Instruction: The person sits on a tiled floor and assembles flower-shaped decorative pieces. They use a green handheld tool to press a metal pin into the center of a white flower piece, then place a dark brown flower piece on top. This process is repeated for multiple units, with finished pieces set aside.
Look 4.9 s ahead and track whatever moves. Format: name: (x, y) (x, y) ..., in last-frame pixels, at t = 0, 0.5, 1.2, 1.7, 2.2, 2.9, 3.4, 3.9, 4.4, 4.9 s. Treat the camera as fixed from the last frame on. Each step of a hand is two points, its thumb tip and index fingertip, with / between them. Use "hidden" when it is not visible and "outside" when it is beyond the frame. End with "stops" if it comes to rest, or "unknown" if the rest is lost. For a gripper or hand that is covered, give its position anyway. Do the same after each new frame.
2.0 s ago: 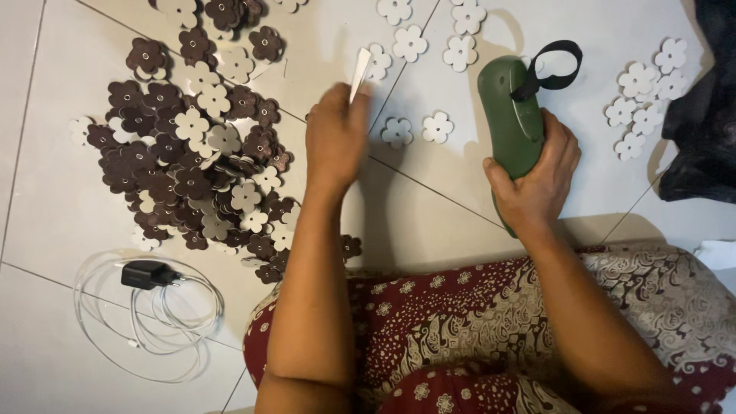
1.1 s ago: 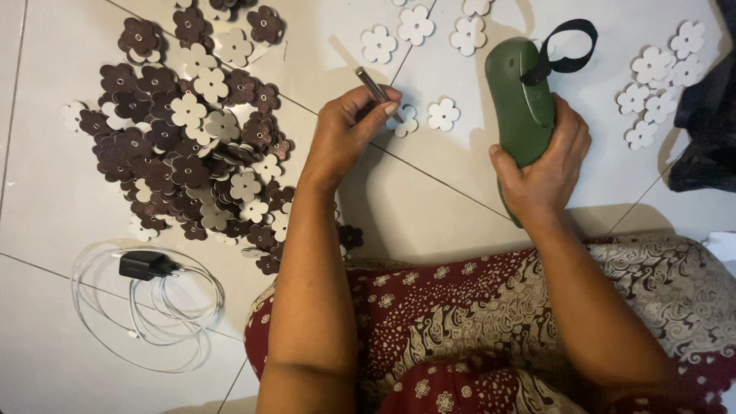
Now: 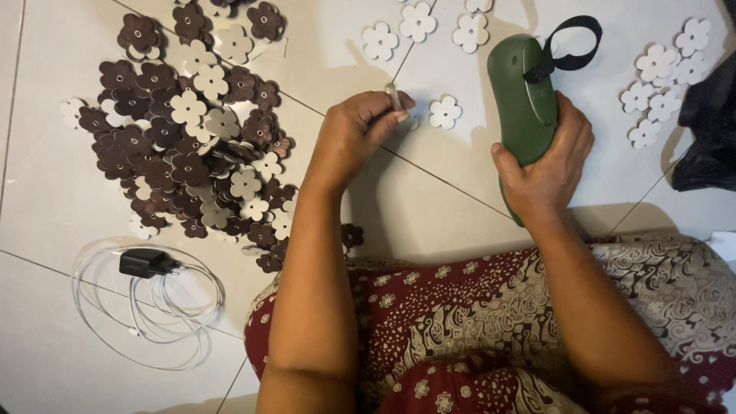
green shoe last with black strap: (524, 103) (520, 110) (467, 156) (506, 143) (526, 120) (540, 113) (489, 126) stops
metal punch rod: (396, 101) (411, 122) (401, 121) (404, 114) (380, 106) (441, 83) (406, 85) (411, 93) (414, 93) (427, 99)
white flower piece: (445, 112) (445, 112) (445, 112) (445, 112) (445, 112) (464, 103) (428, 115) stops
left hand: (405, 118)/(407, 105) (406, 131)/(417, 116) (397, 124)/(409, 109) (401, 128)/(408, 116) (374, 125)/(378, 139) (460, 88)/(460, 78) (426, 96)/(427, 85) (428, 105)/(431, 94) (432, 106)/(435, 96) (441, 112)/(438, 108)
right hand: (501, 150)/(558, 101) (497, 153)/(554, 102) (457, 216)/(509, 145) (483, 203)/(525, 135) (507, 164)/(560, 111) (520, 161)/(581, 107) (477, 172)/(528, 113) (476, 169)/(525, 113) stops

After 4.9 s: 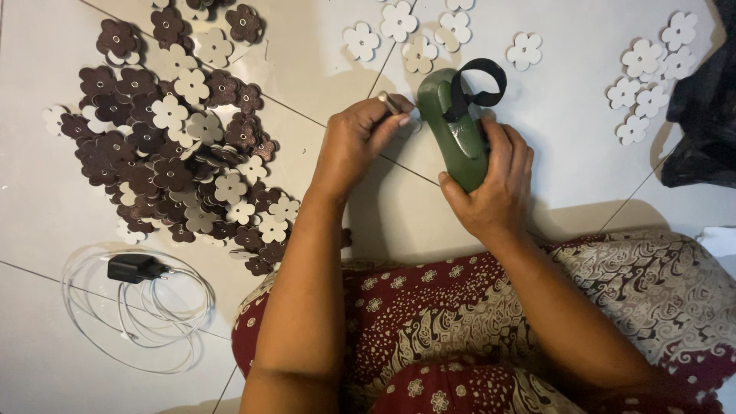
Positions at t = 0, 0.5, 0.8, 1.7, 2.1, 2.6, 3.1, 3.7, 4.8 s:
green shoe last with black strap: (454, 130) (458, 142) (562, 180) (524, 130) (399, 191) (480, 123) (471, 141) (470, 136) (476, 132)
metal punch rod: (392, 107) (415, 128) (410, 128) (379, 104) (151, 76) (202, 73) (223, 80) (362, 85) (389, 106)
left hand: (407, 119)/(404, 115) (409, 134)/(417, 117) (403, 139)/(412, 119) (392, 114)/(395, 100) (183, 88)/(190, 99) (244, 104)/(195, 93) (224, 104)/(216, 104) (381, 109)/(364, 123) (408, 119)/(410, 102)
right hand: (446, 174)/(490, 119) (451, 185)/(495, 122) (481, 246)/(504, 194) (493, 184)/(542, 129) (420, 226)/(419, 173) (459, 168)/(516, 118) (463, 186)/(511, 134) (463, 179)/(511, 130) (471, 178)/(517, 128)

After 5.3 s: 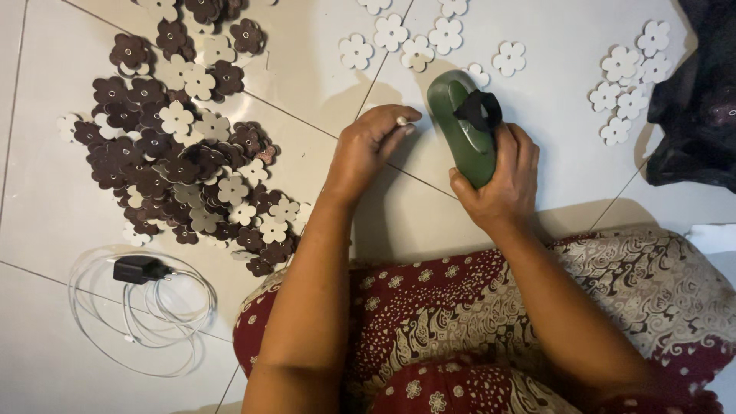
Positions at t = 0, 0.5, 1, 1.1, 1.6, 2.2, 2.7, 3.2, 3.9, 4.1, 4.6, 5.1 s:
green shoe last with black strap: (463, 129) (487, 138) (488, 149) (526, 155) (520, 125) (427, 157) (494, 111) (491, 104) (515, 121) stops
metal punch rod: (404, 122) (414, 126) (416, 125) (416, 124) (381, 106) (217, 117) (241, 118) (223, 77) (43, 74) (51, 61) (69, 68) (255, 59)
white flower piece with brown back: hidden hidden hidden hidden hidden hidden hidden hidden (201, 131) (199, 132) (257, 149) (382, 129)
left hand: (406, 133)/(412, 117) (411, 135)/(416, 118) (411, 133)/(415, 114) (410, 133)/(414, 118) (397, 116)/(400, 103) (221, 129)/(209, 120) (230, 136)/(228, 123) (252, 103)/(247, 108) (75, 70)/(45, 43) (79, 69)/(51, 40) (94, 72)/(70, 42) (275, 65)/(274, 44)
right hand: (458, 170)/(500, 122) (477, 197)/(520, 145) (469, 222)/(519, 154) (481, 237)/(517, 166) (490, 178)/(526, 130) (429, 207)/(431, 142) (473, 156)/(514, 102) (473, 151)/(516, 92) (230, 146)/(215, 110) (191, 145)/(177, 103) (229, 159)/(223, 129) (363, 160)/(365, 120)

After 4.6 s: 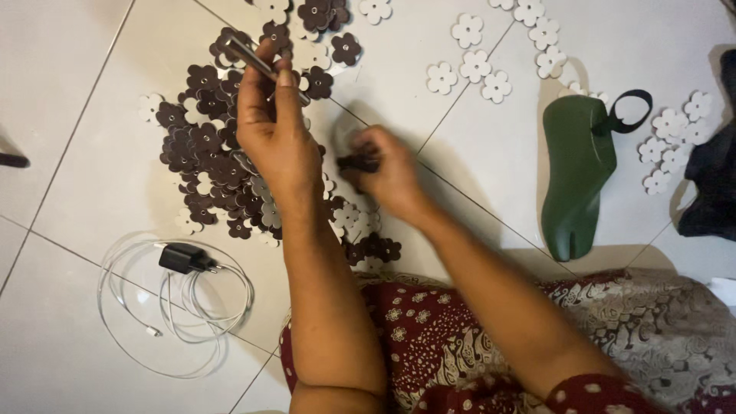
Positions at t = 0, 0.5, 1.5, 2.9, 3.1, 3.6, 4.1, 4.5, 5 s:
green shoe last with black strap: (576, 170) (576, 170) (576, 170) (576, 170) (576, 170) (576, 170) (584, 158) stops
metal punch rod: (262, 66) (408, 82) (396, 78) (418, 82) (432, 88) (478, 101) (495, 116) (490, 118) (496, 120)
white flower piece with brown back: (359, 162) (473, 160) (476, 139) stops
white flower piece: hidden (476, 174) (450, 162) stops
left hand: (284, 72)/(269, 43) (428, 90)/(425, 72) (416, 84)/(407, 65) (436, 95)/(428, 72) (447, 99)/(444, 80) (492, 115)/(490, 94) (508, 126)/(503, 113) stops
right hand: (345, 168)/(348, 140) (471, 186)/(484, 149) (468, 167)/(474, 155) (503, 187)/(501, 176) (523, 176)/(520, 159) (543, 151)/(553, 134) (585, 189)/(658, 150) (585, 187)/(651, 157) (585, 185)/(649, 156)

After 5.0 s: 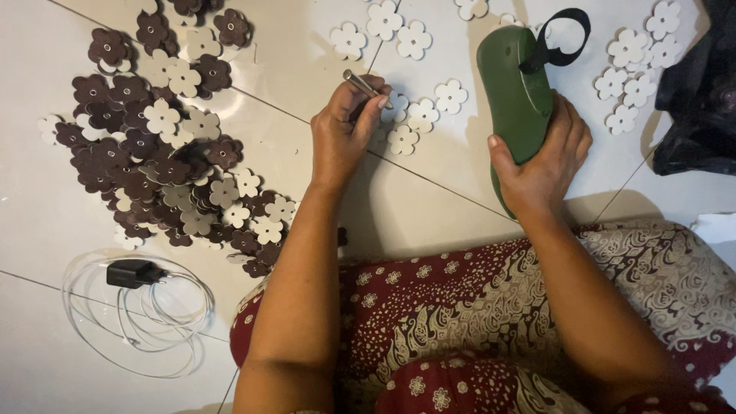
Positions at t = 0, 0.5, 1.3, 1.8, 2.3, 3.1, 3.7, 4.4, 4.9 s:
green shoe last with black strap: (515, 100) (518, 95) (497, 112) (460, 141) (502, 128) (535, 127) (527, 127) stops
metal punch rod: (367, 89) (370, 84) (397, 101) (393, 100) (375, 84) (448, 87) (443, 84) (447, 86) (480, 99)
white flower piece: (450, 95) (450, 95) (450, 95) (450, 95) (450, 95) (478, 112) (537, 123) stops
left hand: (384, 98)/(376, 85) (386, 94)/(380, 83) (397, 110)/(398, 92) (392, 109)/(391, 83) (379, 104)/(376, 89) (467, 96)/(462, 85) (460, 96)/(457, 86) (465, 96)/(460, 85) (478, 108)/(478, 88)
right hand: (495, 144)/(554, 101) (495, 139)/(555, 97) (481, 175)/(550, 111) (456, 213)/(513, 142) (464, 197)/(525, 129) (517, 180)/(579, 118) (513, 178)/(572, 118) (512, 176)/(574, 116) (515, 182)/(576, 114)

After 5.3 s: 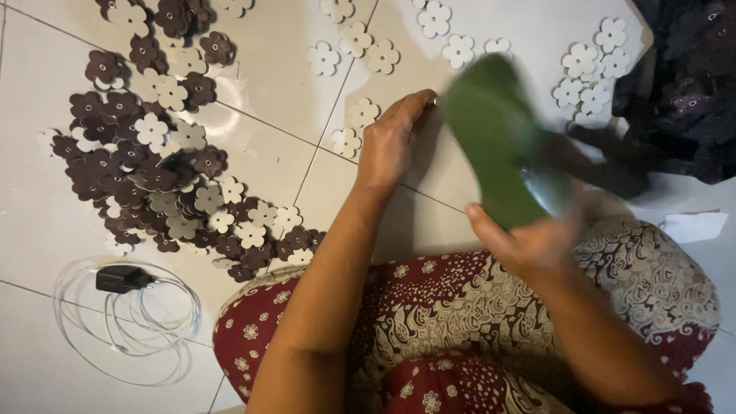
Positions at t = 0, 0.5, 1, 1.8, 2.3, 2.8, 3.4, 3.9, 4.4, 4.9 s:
green shoe last with black strap: (504, 144) (480, 136) (503, 137) (452, 140) (450, 137) (450, 137) (503, 132) (496, 154) (519, 125) (473, 133)
metal punch rod: (435, 101) (398, 95) (359, 87) (373, 109) (372, 106) (390, 109) (407, 118) (413, 117) (361, 102) (342, 153)
left hand: (413, 124)/(429, 94) (417, 122)/(428, 94) (380, 98)/(380, 90) (388, 116)/(387, 107) (387, 112)/(384, 104) (398, 121)/(397, 110) (400, 129)/(405, 108) (398, 134)/(409, 111) (380, 104)/(380, 93) (358, 155)/(357, 145)
right hand: (473, 204)/(527, 145) (477, 199)/(528, 133) (489, 182)/(529, 127) (452, 191)/(486, 123) (450, 188)/(486, 121) (449, 187)/(485, 120) (483, 201)/(530, 144) (473, 218)/(506, 158) (497, 179)/(532, 126) (461, 178)/(506, 123)

